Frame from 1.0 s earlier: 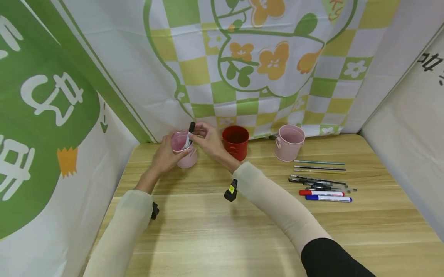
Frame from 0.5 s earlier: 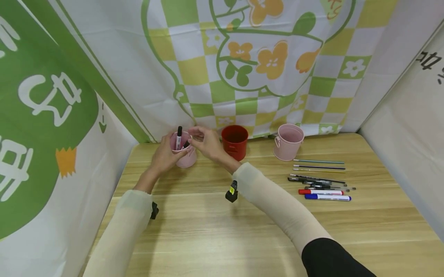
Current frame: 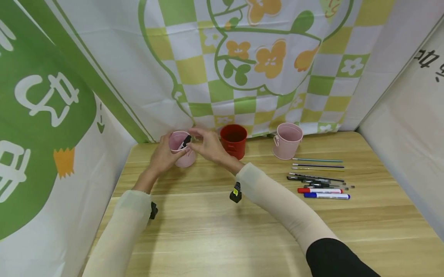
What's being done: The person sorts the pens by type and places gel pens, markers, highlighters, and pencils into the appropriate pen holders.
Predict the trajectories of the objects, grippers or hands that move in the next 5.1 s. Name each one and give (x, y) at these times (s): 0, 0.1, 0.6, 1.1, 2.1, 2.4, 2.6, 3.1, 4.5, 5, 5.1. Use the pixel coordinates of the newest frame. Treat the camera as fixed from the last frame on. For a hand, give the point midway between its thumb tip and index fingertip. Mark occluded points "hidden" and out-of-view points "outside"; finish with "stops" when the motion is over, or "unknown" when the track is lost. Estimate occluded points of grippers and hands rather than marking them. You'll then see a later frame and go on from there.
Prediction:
right hand: (183, 138) (182, 140) (183, 142) (186, 146) (203, 161) (208, 163) (211, 165) (219, 170) (251, 181) (262, 183) (265, 184)

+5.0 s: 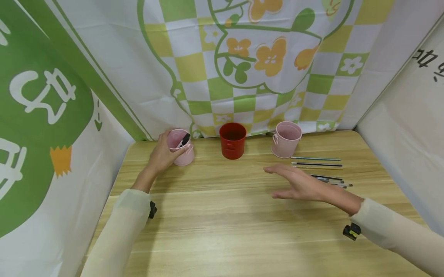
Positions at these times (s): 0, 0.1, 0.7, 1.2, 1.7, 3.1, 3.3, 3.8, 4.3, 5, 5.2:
right hand: (261, 182) (264, 183) (277, 185) (284, 186) (293, 187) (306, 193) (307, 193) (308, 194) (309, 195) (307, 199) (307, 199)

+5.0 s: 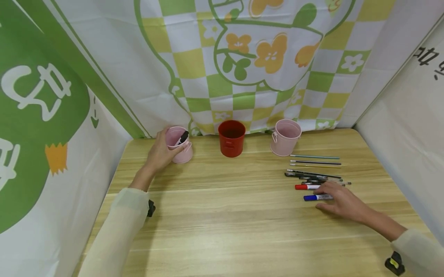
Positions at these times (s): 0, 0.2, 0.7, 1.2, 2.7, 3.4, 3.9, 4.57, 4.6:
blue-capped white marker: (324, 197) (324, 198) (325, 198) (324, 197) (314, 186) (302, 178) (293, 172) (280, 163) (280, 163)
right hand: (306, 198) (306, 198) (306, 199) (305, 198) (296, 186) (286, 178) (278, 173) (264, 163) (264, 162)

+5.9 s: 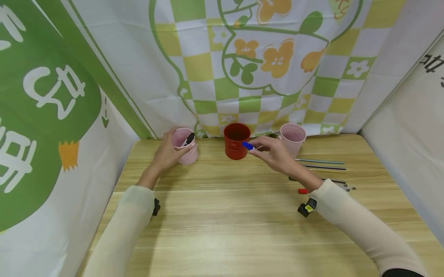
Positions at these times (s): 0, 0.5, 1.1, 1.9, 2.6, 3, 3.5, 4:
blue-capped white marker: (255, 150) (247, 147) (233, 143) (218, 134) (199, 132) (195, 135) (189, 138) (185, 143)
right hand: (242, 150) (236, 145) (225, 139) (212, 129) (197, 127) (193, 129) (187, 135) (188, 135)

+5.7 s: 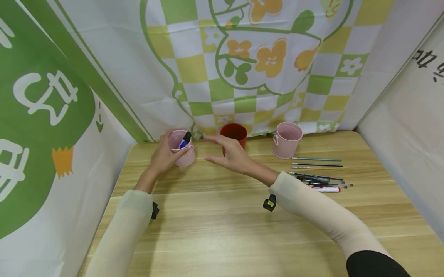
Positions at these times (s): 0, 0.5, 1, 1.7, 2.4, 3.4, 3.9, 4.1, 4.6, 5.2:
red-capped white marker: (327, 189) (327, 189) (327, 189) (327, 189) (327, 189) (327, 189) (327, 189) (327, 189) (310, 186) (312, 188)
right hand: (199, 148) (208, 152) (223, 157) (244, 168) (266, 174) (290, 184) (296, 188) (297, 189) stops

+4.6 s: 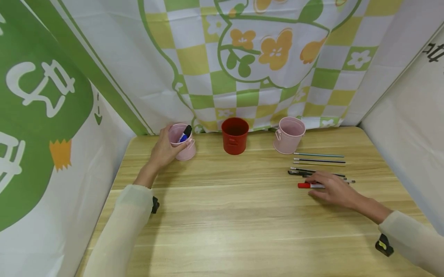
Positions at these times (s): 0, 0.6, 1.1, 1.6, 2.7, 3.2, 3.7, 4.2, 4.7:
red-capped white marker: (316, 185) (318, 188) (316, 188) (313, 185) (295, 168) (281, 159) (266, 152) (249, 147) (229, 140)
right hand: (299, 185) (299, 188) (297, 189) (294, 185) (279, 168) (267, 158) (253, 151) (237, 143) (219, 134)

